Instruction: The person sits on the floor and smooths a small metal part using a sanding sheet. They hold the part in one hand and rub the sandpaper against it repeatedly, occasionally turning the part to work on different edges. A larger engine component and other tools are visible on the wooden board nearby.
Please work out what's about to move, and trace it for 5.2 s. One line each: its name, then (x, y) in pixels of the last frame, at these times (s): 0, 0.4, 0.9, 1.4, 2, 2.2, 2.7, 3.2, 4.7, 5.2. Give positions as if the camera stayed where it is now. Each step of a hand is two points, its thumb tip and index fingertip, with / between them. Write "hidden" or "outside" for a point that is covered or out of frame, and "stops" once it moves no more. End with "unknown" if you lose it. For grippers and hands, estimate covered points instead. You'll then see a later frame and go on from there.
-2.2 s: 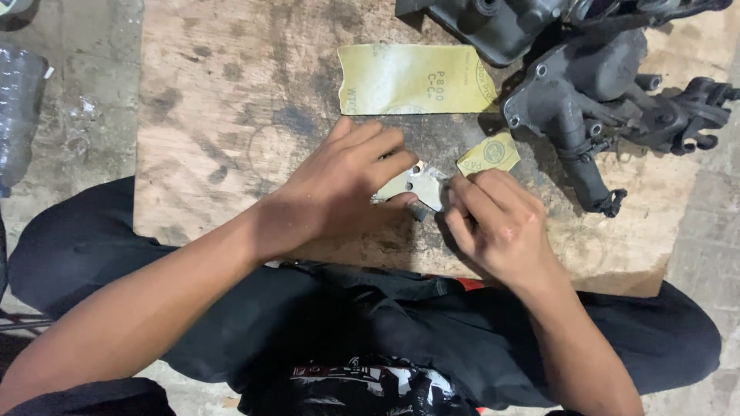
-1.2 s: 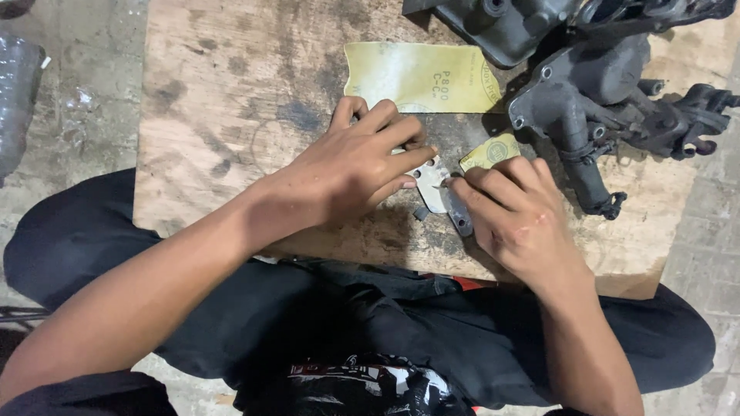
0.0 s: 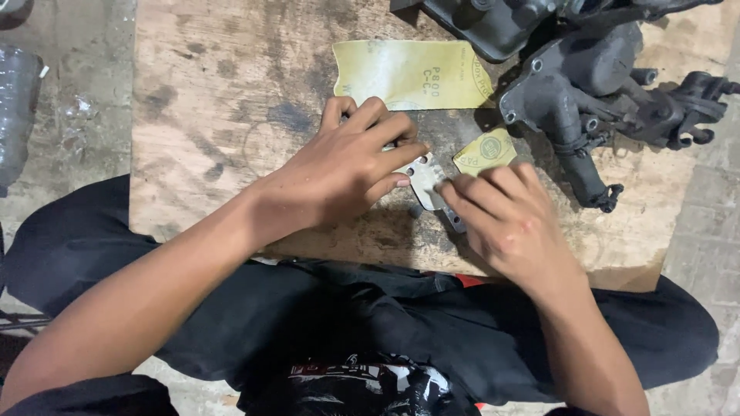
flat angled metal plate with holes: (423, 181) (424, 181) (426, 182) (425, 181) (430, 182) (429, 182) (429, 188) (437, 181) (447, 144) (440, 150)
small yellow sandpaper piece: (484, 153) (484, 153) (484, 153) (484, 153) (484, 153) (484, 153) (484, 153) (490, 160) (433, 154) (480, 129)
left hand: (399, 176)/(422, 149) (398, 177)/(423, 148) (395, 178)/(423, 150) (399, 178)/(423, 150) (400, 179)/(422, 154) (400, 178)/(423, 154) (398, 179)/(422, 153) (413, 181)/(421, 145) (374, 182)/(391, 174) (388, 192)/(398, 179)
right hand: (466, 207)/(440, 182) (457, 190)/(439, 170) (465, 196)/(442, 172) (459, 202)/(438, 176) (475, 231)/(453, 198) (474, 218)/(448, 189) (503, 220)/(487, 194) (509, 182)/(477, 139) (403, 235)/(416, 162) (435, 214)/(490, 120)

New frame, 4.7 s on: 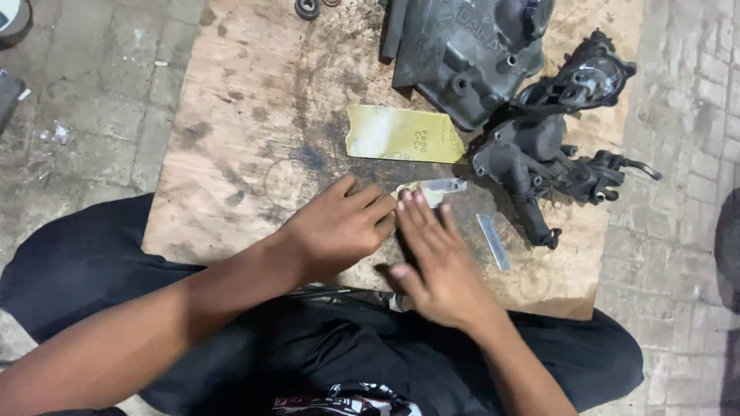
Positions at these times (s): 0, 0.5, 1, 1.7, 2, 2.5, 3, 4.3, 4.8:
small yellow sandpaper piece: (414, 199) (447, 179) (441, 181) (452, 176) (447, 177) (406, 203) (438, 177) (432, 206) (457, 198)
left hand: (366, 223)/(380, 216) (377, 233)/(385, 222) (382, 238)/(383, 223) stops
right hand: (393, 265)/(399, 207) (418, 245)/(454, 174) (417, 252)/(448, 189) (418, 231)/(452, 165) (415, 228)/(449, 170) (392, 256)/(410, 195) (399, 239)/(430, 181) (388, 259)/(413, 209) (436, 221)/(452, 185)

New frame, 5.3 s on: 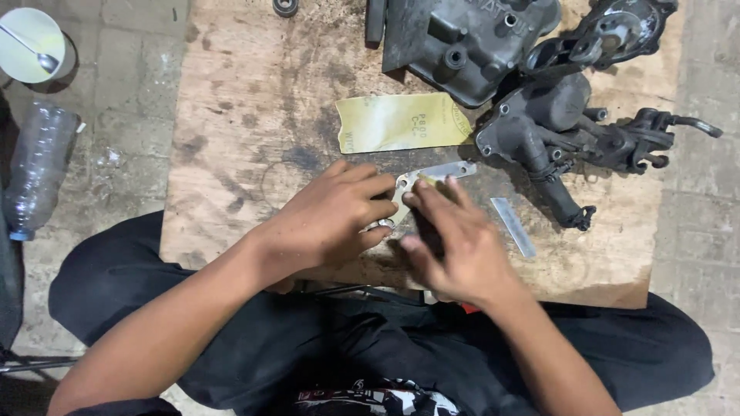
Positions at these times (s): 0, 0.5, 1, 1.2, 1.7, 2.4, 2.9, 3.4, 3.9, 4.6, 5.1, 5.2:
small yellow sandpaper piece: (429, 193) (449, 162) (400, 183) (454, 162) (465, 188) (470, 202) stops
silver utility knife blade: (513, 226) (513, 226) (513, 226) hidden hidden hidden (500, 207) (501, 214) stops
left hand: (383, 233)/(383, 220) (384, 231)/(381, 219) (381, 238)/(378, 224) (385, 230)/(381, 218) (403, 242)/(406, 186) (409, 245)/(416, 192) (405, 242)/(412, 184) (401, 235)/(411, 184) (398, 231)/(405, 184) (399, 212)/(399, 175) (395, 216)/(406, 182) (395, 218)/(407, 180)
right hand: (403, 240)/(412, 193) (427, 206)/(458, 150) (381, 247)/(404, 178) (431, 203)/(466, 150) (438, 223)/(470, 182) (463, 220)/(469, 194) (505, 233)/(510, 210) (506, 239)/(513, 213) (508, 239)/(524, 235) (505, 239)/(518, 244) stops

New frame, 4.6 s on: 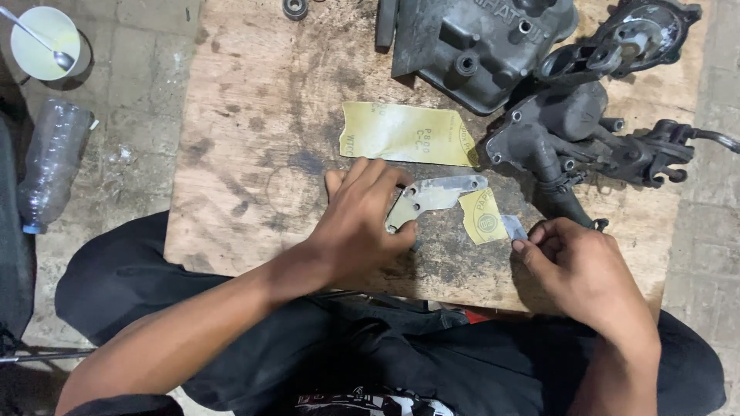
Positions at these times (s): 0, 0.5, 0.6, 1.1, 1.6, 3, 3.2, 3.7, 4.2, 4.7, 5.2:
small yellow sandpaper piece: (482, 216) (482, 216) (482, 216) (482, 216) (482, 216) (452, 190) (452, 182) (448, 199) (481, 181) (433, 208) (459, 167)
silver utility knife blade: (515, 229) (516, 228) (517, 228) (516, 229) (521, 228) hidden hidden (543, 242) stops
left hand: (411, 219)/(412, 181) (406, 223)/(419, 189) (407, 226)/(420, 187) (405, 225)/(416, 186) (409, 224)/(410, 181) (415, 245)/(410, 222) (417, 257)/(412, 232) (425, 265)/(405, 234) (424, 257)/(407, 237) (420, 256)/(408, 236) (421, 262)/(413, 238)
right hand: (522, 251)/(535, 256) (520, 251)/(535, 253) (521, 250)/(535, 254) (518, 249)/(531, 254) (520, 247)/(532, 251) (468, 203)/(466, 183) (464, 216)/(448, 192) (437, 236)/(431, 217) (465, 203)/(470, 207) (433, 227)/(431, 210) (469, 209)/(474, 178)

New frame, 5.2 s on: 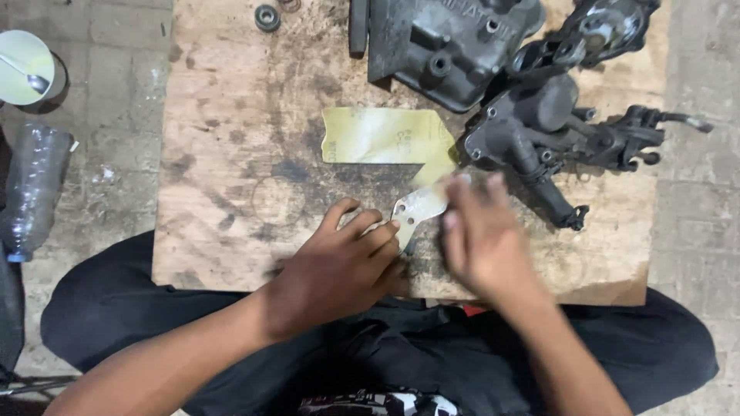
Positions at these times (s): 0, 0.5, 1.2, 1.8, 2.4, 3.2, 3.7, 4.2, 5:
small yellow sandpaper piece: (437, 171) (405, 194) (402, 197) (423, 177) (452, 169) (431, 172) (411, 196) (421, 200) (417, 193)
left hand: (407, 268)/(398, 244) (406, 267)/(399, 247) (409, 259)/(389, 251) (395, 276)/(385, 256) (410, 263)/(392, 254) stops
right hand: (450, 212)/(453, 181) (409, 267)/(417, 207) (412, 262)/(415, 202) (424, 257)/(433, 194) (448, 237)/(456, 182) (430, 231)/(431, 187) (434, 243)/(421, 204) (448, 224)/(461, 201) (434, 246)/(424, 213)

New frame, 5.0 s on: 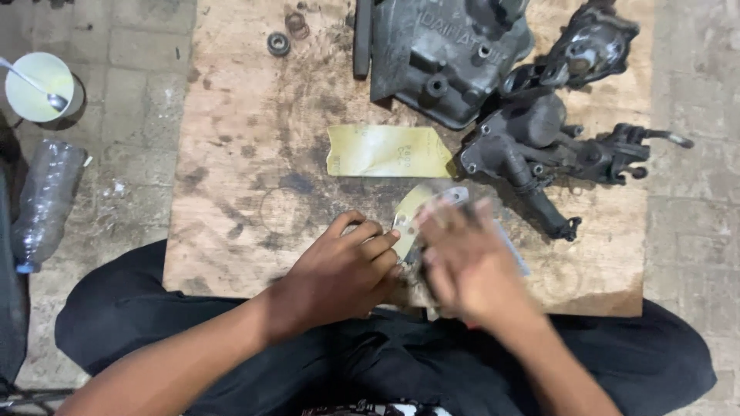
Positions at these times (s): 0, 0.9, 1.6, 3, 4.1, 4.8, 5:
small yellow sandpaper piece: (414, 206) (406, 216) (406, 215) (442, 182) (394, 201) (410, 194) (421, 185)
left hand: (402, 270)/(390, 259) (397, 285)/(389, 265) (401, 276)/(392, 260) (412, 276)/(393, 254) (400, 276)/(388, 252) (415, 284)/(394, 253) (414, 284)/(395, 250)
right hand: (430, 254)/(420, 224) (421, 261)/(411, 229) (415, 253)/(408, 229) (454, 211)/(444, 193) (403, 243)/(395, 217) (423, 232)/(414, 210) (415, 234)/(412, 204)

